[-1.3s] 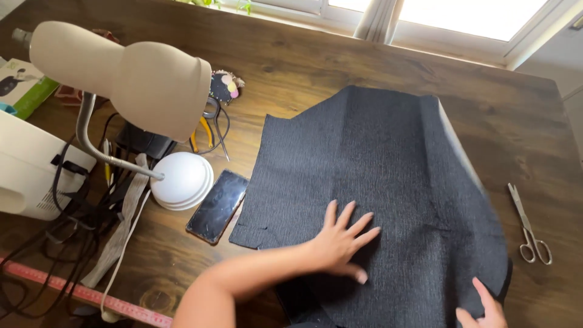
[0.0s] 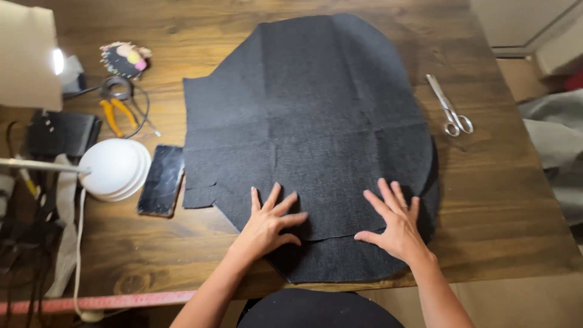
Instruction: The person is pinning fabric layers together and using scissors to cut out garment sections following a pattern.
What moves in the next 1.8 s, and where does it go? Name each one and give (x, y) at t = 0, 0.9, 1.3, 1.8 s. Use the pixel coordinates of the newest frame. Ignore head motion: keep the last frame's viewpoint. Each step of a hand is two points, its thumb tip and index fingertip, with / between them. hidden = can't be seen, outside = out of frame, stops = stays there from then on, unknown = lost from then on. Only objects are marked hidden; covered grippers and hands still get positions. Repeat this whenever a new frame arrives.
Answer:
large rounded dark fabric piece: (314, 132) (299, 82) (313, 110) (313, 110)
folded dark fabric piece: (337, 261) (337, 261) (336, 231) (346, 268)
left hand: (299, 241)/(306, 214) (265, 142)/(277, 129) (295, 255)/(263, 197) (265, 302)/(281, 293)
right hand: (356, 235)/(367, 194) (369, 137)/(355, 128) (392, 182)/(430, 159) (418, 237)/(436, 229)

